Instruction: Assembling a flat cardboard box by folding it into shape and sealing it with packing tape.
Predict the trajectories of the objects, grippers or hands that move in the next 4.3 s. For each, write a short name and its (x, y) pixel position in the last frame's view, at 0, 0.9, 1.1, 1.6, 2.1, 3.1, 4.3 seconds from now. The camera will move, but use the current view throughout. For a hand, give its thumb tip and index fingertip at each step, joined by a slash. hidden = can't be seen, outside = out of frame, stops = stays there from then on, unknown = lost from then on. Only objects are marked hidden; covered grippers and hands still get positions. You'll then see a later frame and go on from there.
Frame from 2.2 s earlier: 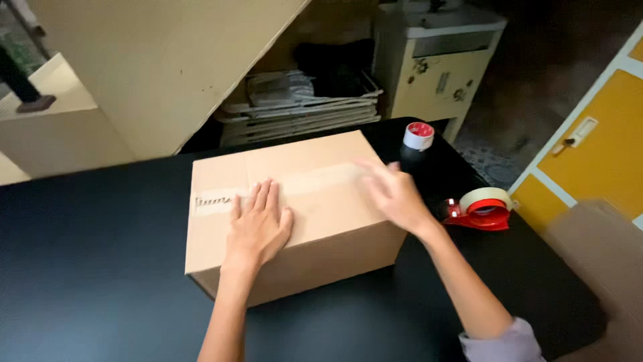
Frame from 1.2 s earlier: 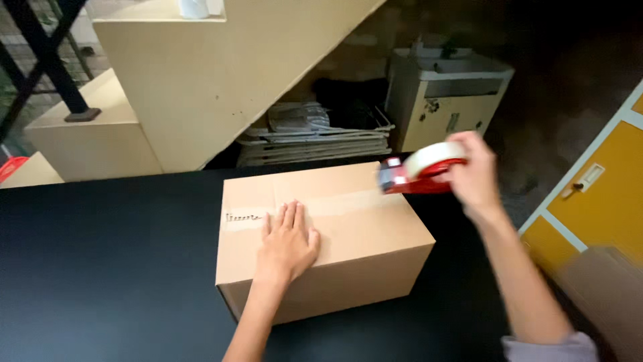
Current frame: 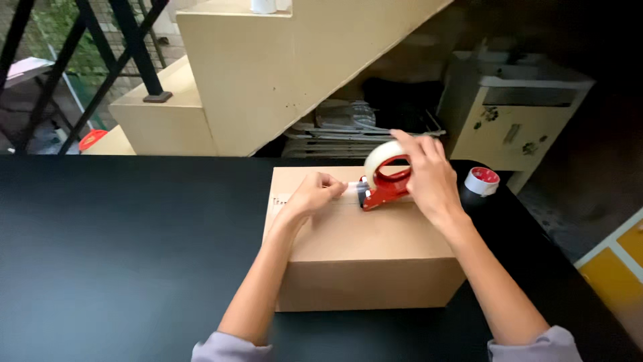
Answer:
red tape dispenser with clear tape roll: (387, 178) (307, 186) (305, 188) (301, 189) (299, 189) (300, 188) (338, 189)
left hand: (344, 186)/(343, 191) (266, 197)/(263, 207) (257, 201)/(254, 211) (263, 208)/(262, 220) (266, 215)/(257, 211) (317, 226)/(259, 174) (315, 230)/(260, 182)
right hand: (410, 167)/(395, 136) (320, 190)/(316, 152) (317, 191)/(311, 152) (311, 191)/(308, 152) (310, 192)/(308, 152) (312, 194)/(308, 155) (353, 187)/(331, 157)

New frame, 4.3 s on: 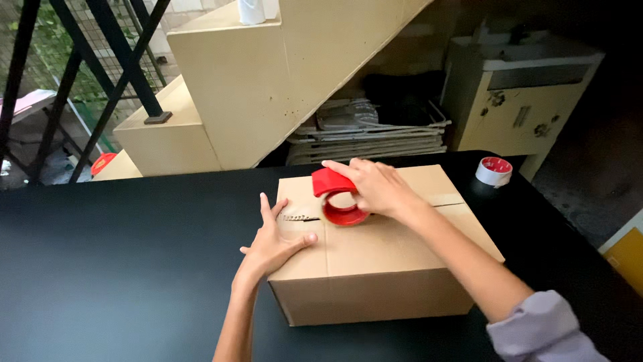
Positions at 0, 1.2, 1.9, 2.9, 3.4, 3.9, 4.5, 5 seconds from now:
red tape dispenser with clear tape roll: (340, 198) (402, 190) (401, 188) (493, 199) (495, 214) (491, 213) (485, 214) (483, 216)
left hand: (321, 241)/(262, 196) (320, 236)/(267, 196) (320, 236)/(268, 197) (316, 235)/(274, 198) (321, 235)/(273, 195) (344, 233)/(310, 211) (490, 243)/(437, 207) (500, 239)/(453, 202)
right hand: (356, 193)/(331, 164) (414, 196)/(413, 179) (415, 183)/(405, 157) (509, 199)/(492, 161) (504, 216)/(495, 185) (490, 215)/(494, 185) (484, 215)/(490, 187) (481, 210)/(488, 203)

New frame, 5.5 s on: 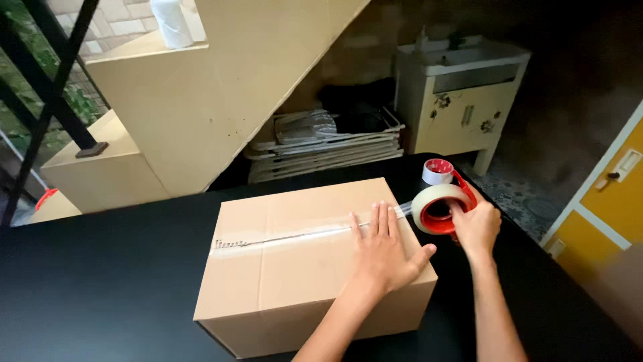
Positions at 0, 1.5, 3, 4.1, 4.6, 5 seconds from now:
red tape dispenser with clear tape roll: (443, 207) (432, 220) (442, 228) (435, 236) (436, 238) (437, 243)
right hand: (448, 195)/(461, 186) (429, 214)/(430, 223) (437, 222)/(434, 231) (427, 236)/(415, 238) (430, 247)/(415, 251) (423, 250)/(412, 267)

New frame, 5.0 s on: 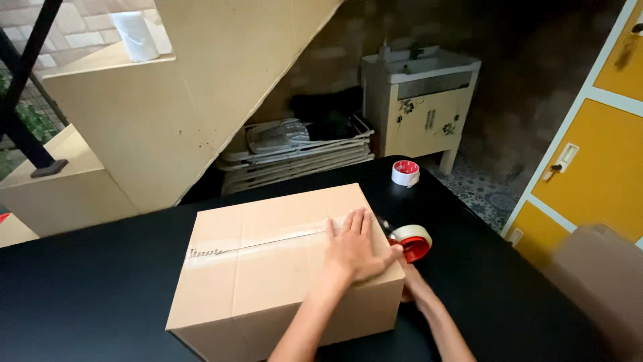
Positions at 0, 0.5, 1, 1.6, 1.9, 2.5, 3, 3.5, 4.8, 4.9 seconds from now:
red tape dispenser with clear tape roll: (409, 242) (397, 245) (397, 237) (402, 227) (398, 236) stops
left hand: (399, 240)/(370, 212) (389, 208)/(382, 198) (387, 215)/(379, 216) (390, 223)/(385, 222) (391, 224)/(386, 224) (391, 225)/(389, 225) (389, 225)/(390, 225) (386, 225)/(389, 224) (388, 225)/(387, 216) (388, 225)/(387, 215)
right hand: (396, 250)/(388, 267) (391, 262)/(386, 211) (378, 244)/(384, 215) (393, 244)/(403, 214) (379, 247)/(387, 218) stops

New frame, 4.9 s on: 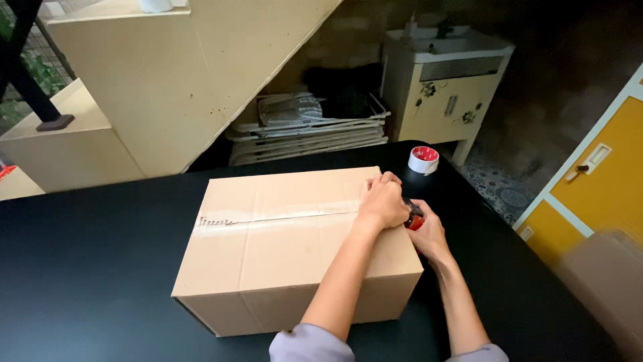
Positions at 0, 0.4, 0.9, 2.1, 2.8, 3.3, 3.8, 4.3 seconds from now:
red tape dispenser with clear tape roll: (414, 217) (415, 210) (415, 216) (420, 207) (450, 228) (437, 239) stops
left hand: (403, 208)/(402, 198) (404, 206)/(401, 202) (399, 207)/(398, 203) (409, 209)/(400, 196) (388, 191)/(383, 193) (384, 187)/(382, 193) (385, 171)/(389, 195) (383, 170)/(382, 185)
right hand: (391, 227)/(403, 202) (399, 222)/(412, 198) (390, 223)/(404, 199) (405, 218)/(427, 196) (434, 230)/(455, 201) (402, 235)/(395, 216) (404, 218)/(398, 210) (398, 186)/(392, 196)

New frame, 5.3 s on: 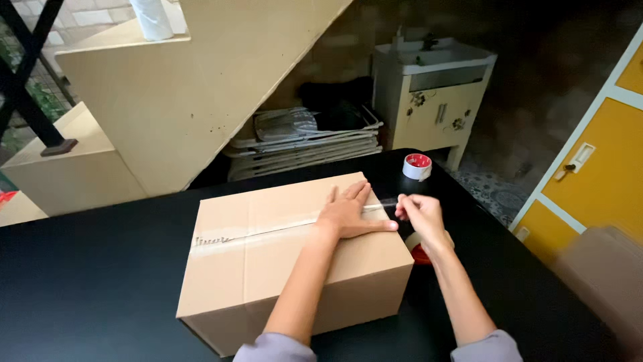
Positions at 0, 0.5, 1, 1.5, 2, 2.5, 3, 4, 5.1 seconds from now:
brown cardboard box: (293, 260) (293, 260) (293, 260) (293, 260) (293, 260) (293, 260) (293, 260) (297, 258) (211, 276)
left hand: (398, 227)/(369, 187) (354, 245)/(323, 202) (343, 241)/(311, 212) (343, 239)/(312, 211) (338, 234)/(313, 210) (376, 200)/(373, 179) (288, 208)/(282, 190) (248, 202)/(239, 191) (202, 253)/(171, 251)
right hand: (400, 196)/(395, 207) (389, 215)/(385, 225) (394, 204)/(392, 196) (389, 211)/(378, 198) (380, 219)/(380, 196) (351, 207)/(377, 173) (349, 222)/(360, 205) (270, 305)/(268, 271) (290, 225)/(275, 216)

